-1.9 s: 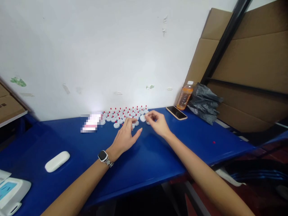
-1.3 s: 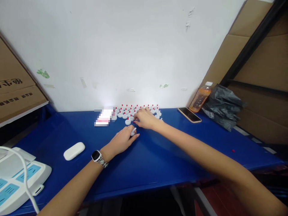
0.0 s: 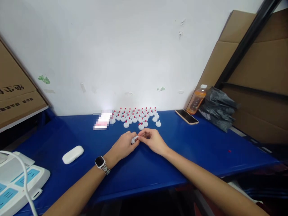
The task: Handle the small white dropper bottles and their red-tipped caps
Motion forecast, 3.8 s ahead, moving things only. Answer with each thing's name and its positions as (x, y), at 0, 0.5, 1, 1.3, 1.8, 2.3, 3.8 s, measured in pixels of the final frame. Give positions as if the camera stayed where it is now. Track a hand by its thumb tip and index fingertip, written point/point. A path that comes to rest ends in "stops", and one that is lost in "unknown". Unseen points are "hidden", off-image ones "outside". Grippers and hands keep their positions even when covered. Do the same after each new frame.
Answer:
small red tip cap: (139, 137) (138, 135) (138, 132) (138, 131) (137, 130) (134, 130) hidden
left hand: (139, 139)/(135, 143) (138, 138)/(136, 143) (142, 136)/(136, 140) (145, 136)/(138, 141) (143, 135)/(138, 138) (140, 136)/(136, 132) (147, 134)/(142, 137)
right hand: (137, 138)/(138, 137) (137, 136)/(139, 136) (138, 133)/(140, 133) (138, 132)/(141, 132) (139, 131)/(140, 135) (135, 131)/(136, 133) (159, 121)/(160, 118)

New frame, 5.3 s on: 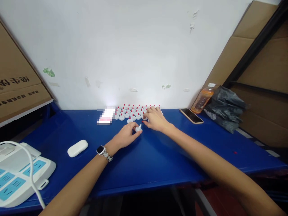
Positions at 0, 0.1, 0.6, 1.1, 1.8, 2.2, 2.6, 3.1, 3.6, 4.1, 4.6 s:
left hand: (141, 130)/(139, 130) (141, 130)/(139, 130) (142, 131)/(139, 130) (143, 131)/(140, 130) (144, 128)/(142, 128) (144, 129)/(143, 128) (140, 131)/(137, 125) (139, 135)/(135, 139) (139, 135)/(135, 139) (139, 135)/(135, 138) (139, 133)/(137, 130)
right hand: (144, 121)/(145, 119) (144, 121)/(144, 120) (145, 121)/(146, 122) (143, 117)/(142, 118) (143, 121)/(141, 122) (141, 122)/(141, 124) (138, 122)/(139, 123) (127, 113)/(126, 114) (127, 115)/(125, 117) (126, 116)/(125, 116) (153, 116)/(152, 117)

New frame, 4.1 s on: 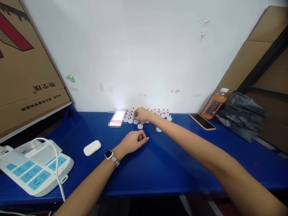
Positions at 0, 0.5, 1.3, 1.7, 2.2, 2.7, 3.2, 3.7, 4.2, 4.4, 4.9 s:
white dropper nozzle cap: (159, 129) (159, 129) (159, 129) (159, 129) (144, 131) (146, 134) (146, 132) (147, 134) (147, 135) (147, 132) (150, 124)
small red tip cap: hidden hidden (152, 123) (152, 123) (152, 123) (151, 123) (150, 123) (149, 126) (148, 129) (150, 128) (151, 119)
left hand: (149, 138)/(145, 141) (150, 136)/(147, 133) (170, 137)/(164, 141) (167, 135)/(163, 137) (150, 135)/(147, 135) (151, 136)/(146, 138) (151, 135)/(146, 137) (153, 136)/(148, 139) (152, 136)/(149, 138) (152, 134)/(148, 135) (152, 135)/(147, 135)
right hand: (136, 119)/(135, 118) (164, 120)/(162, 121) (169, 121)/(167, 121) (168, 118)/(167, 119) (152, 122)/(150, 125) (150, 123)/(150, 125) (151, 123)/(150, 123) (152, 125)/(149, 127) (151, 129)/(148, 131) (152, 129)/(150, 128) (152, 122)/(151, 123)

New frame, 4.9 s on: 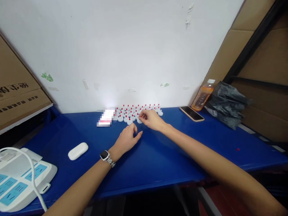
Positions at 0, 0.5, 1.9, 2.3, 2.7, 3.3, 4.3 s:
white dropper nozzle cap: hidden (160, 112) (160, 112) (160, 112) (160, 112) (160, 112) (158, 118)
small red tip cap: (238, 149) (238, 149) (238, 149) (184, 130) hidden hidden hidden
left hand: (141, 132)/(137, 133) (144, 133)/(138, 137) (184, 132)/(181, 135) (180, 135)/(179, 135) (159, 141)/(156, 143) (141, 134)/(138, 135) (151, 131)/(145, 134)
right hand: (141, 119)/(139, 120) (151, 123)/(151, 122) (193, 123)/(193, 127) (185, 128)/(188, 132) (162, 122)/(164, 126) (145, 131)/(150, 131) (161, 114)/(160, 115)

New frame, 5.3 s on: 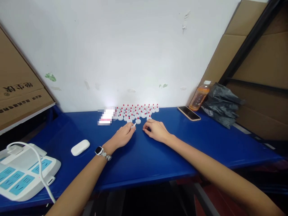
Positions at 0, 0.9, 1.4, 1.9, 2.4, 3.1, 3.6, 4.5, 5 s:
white dropper nozzle cap: (133, 126) (140, 127) (141, 127) (142, 127) (142, 127) (144, 120) (143, 121) hidden hidden
small red tip cap: hidden (144, 122) (143, 123) (144, 123) (144, 123) (144, 116) (143, 117) hidden hidden
left hand: (136, 127)/(133, 132) (143, 127)/(142, 132) (144, 128)/(144, 131) (144, 128)/(144, 130) (146, 130)/(146, 128) (143, 131)/(141, 132) (144, 133)/(142, 134) (139, 125)/(126, 110) (141, 122)/(131, 107)
right hand: (145, 130)/(144, 131) (146, 119)/(146, 120) (144, 121)/(144, 124) (145, 123)/(143, 126) (144, 124)/(145, 124) (144, 117)/(144, 118) (145, 114)/(145, 115) (142, 123)/(146, 108) (141, 120)/(145, 107)

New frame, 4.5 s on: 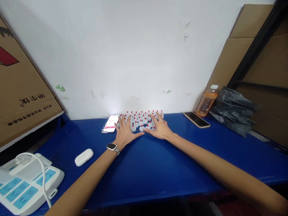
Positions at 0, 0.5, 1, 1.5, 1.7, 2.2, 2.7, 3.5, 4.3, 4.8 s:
white dropper nozzle cap: hidden hidden hidden (153, 128) (153, 128) (152, 129) (150, 133) (148, 131) (150, 132) (153, 135)
left hand: (143, 133)/(130, 116) (145, 129)/(135, 114) (144, 133)/(138, 121) (154, 146)/(149, 142) (153, 145)/(150, 142) (153, 144)/(149, 142) (148, 131)/(147, 131) (147, 131)/(147, 135) (147, 125)/(144, 137) (150, 131)/(146, 139)
right hand: (146, 130)/(149, 115) (145, 127)/(149, 113) (153, 125)/(156, 121) (152, 136)/(159, 138) (153, 131)/(156, 132) (153, 129)/(153, 128) (151, 132)/(150, 132) (150, 129)/(150, 135) (147, 133)/(147, 132) (149, 129)/(151, 137)

